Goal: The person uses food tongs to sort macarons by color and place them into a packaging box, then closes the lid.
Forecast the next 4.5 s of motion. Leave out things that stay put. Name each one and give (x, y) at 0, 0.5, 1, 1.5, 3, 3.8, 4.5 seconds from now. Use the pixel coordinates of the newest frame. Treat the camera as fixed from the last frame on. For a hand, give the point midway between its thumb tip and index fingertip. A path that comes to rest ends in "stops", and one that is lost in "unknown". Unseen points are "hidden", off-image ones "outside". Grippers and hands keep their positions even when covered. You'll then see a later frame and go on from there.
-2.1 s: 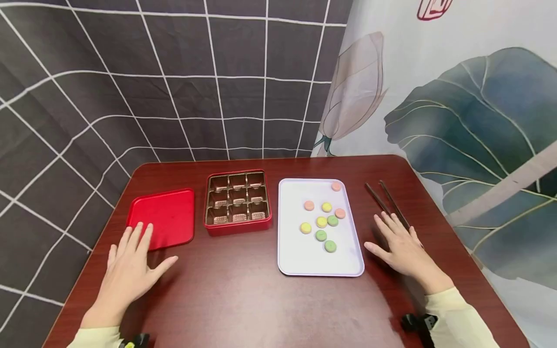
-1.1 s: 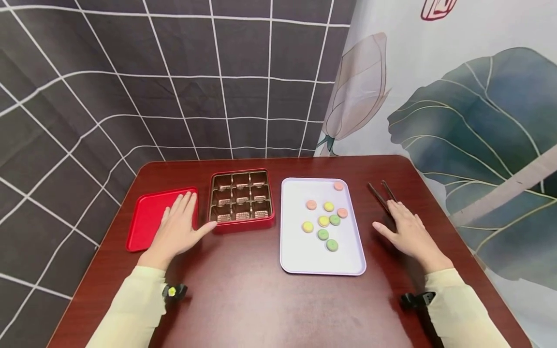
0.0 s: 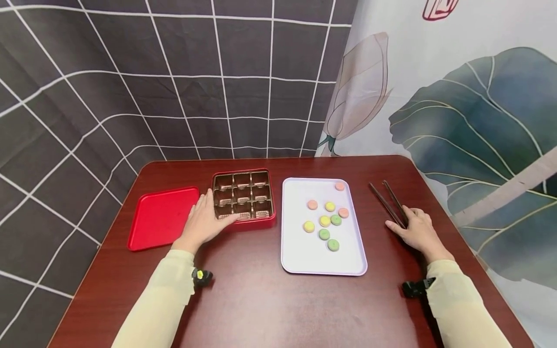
right hand: (402, 215) (402, 215) (403, 217) (405, 216) (420, 224) (415, 220) (413, 214)

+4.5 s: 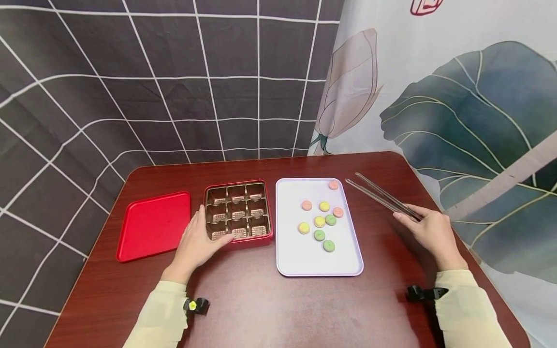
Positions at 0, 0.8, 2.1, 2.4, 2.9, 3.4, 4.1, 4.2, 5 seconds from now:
metal food tongs: (386, 198) (367, 203) (353, 216) (354, 216) (358, 218) (360, 218) (361, 218) (360, 218) (349, 211)
yellow macaron: (324, 207) (324, 207) (324, 207) (324, 207) (324, 207) (324, 205) (325, 205) (325, 204) (312, 196)
right hand: (407, 211) (389, 216) (375, 226) (376, 228) (379, 229) (383, 230) (383, 229) (383, 229) (372, 222)

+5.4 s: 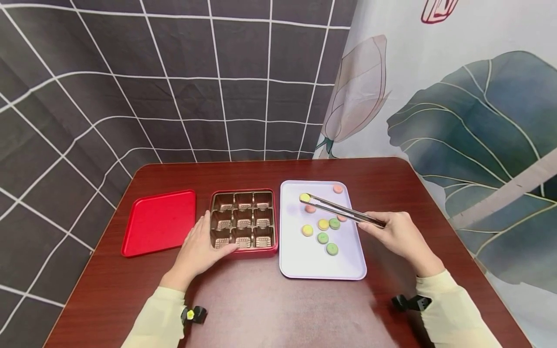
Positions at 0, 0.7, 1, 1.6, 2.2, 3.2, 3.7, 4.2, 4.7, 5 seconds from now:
metal food tongs: (344, 211) (314, 208) (304, 206) (297, 202) (291, 199) (286, 198) (286, 197) (286, 197) (288, 197) (293, 199)
yellow macaron: (305, 197) (275, 199) (267, 201) (262, 201) (261, 203) (260, 206) stops
right hand: (365, 223) (336, 219) (325, 217) (317, 210) (311, 203) (305, 199) (303, 199) (302, 200) (307, 198) (315, 202)

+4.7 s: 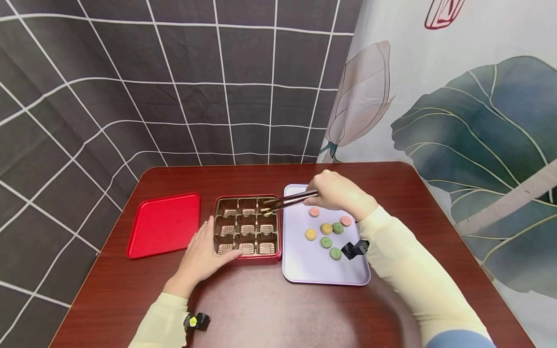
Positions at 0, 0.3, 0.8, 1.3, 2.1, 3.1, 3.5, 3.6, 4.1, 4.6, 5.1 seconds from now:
metal food tongs: (291, 200) (296, 203) (312, 211) (338, 216) (369, 228) (368, 235) (365, 235) (366, 235) (364, 235) (364, 232) (354, 224)
yellow macaron: (326, 228) (326, 228) (326, 228) (326, 228) (326, 228) (326, 228) (326, 228) (326, 228) (325, 228) (325, 226) (313, 217)
right hand: (311, 202) (318, 206) (339, 218) (361, 225) (393, 237) (391, 244) (388, 244) (388, 244) (388, 245) (387, 243) (378, 234)

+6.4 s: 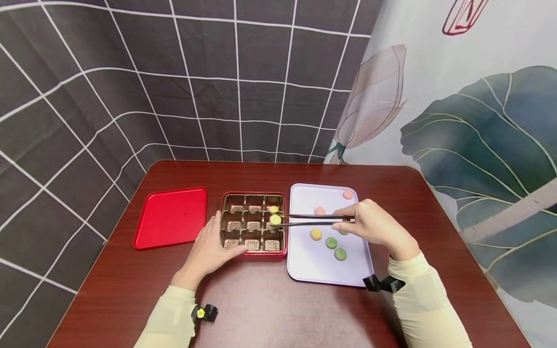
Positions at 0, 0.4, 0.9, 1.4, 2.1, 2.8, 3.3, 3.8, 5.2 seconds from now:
metal food tongs: (313, 219) (307, 218) (306, 216) (303, 216) (301, 214) (300, 214) (306, 216) (314, 219) (360, 232)
right hand: (337, 226) (331, 223) (327, 220) (324, 220) (323, 220) (323, 219) (332, 219) (340, 225) (385, 238)

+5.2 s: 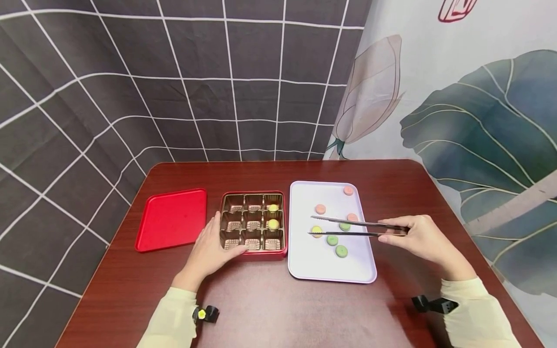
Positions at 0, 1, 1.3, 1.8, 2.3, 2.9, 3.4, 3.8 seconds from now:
metal food tongs: (359, 228) (361, 235) (359, 235) (358, 234) (358, 236) (358, 234) (353, 229) (344, 227)
yellow macaron: (317, 231) (317, 231) (317, 231) (317, 231) (317, 232) (315, 230) (308, 224) (298, 222)
right hand: (385, 234) (384, 242) (383, 243) (381, 242) (381, 242) (381, 240) (378, 235) (369, 232)

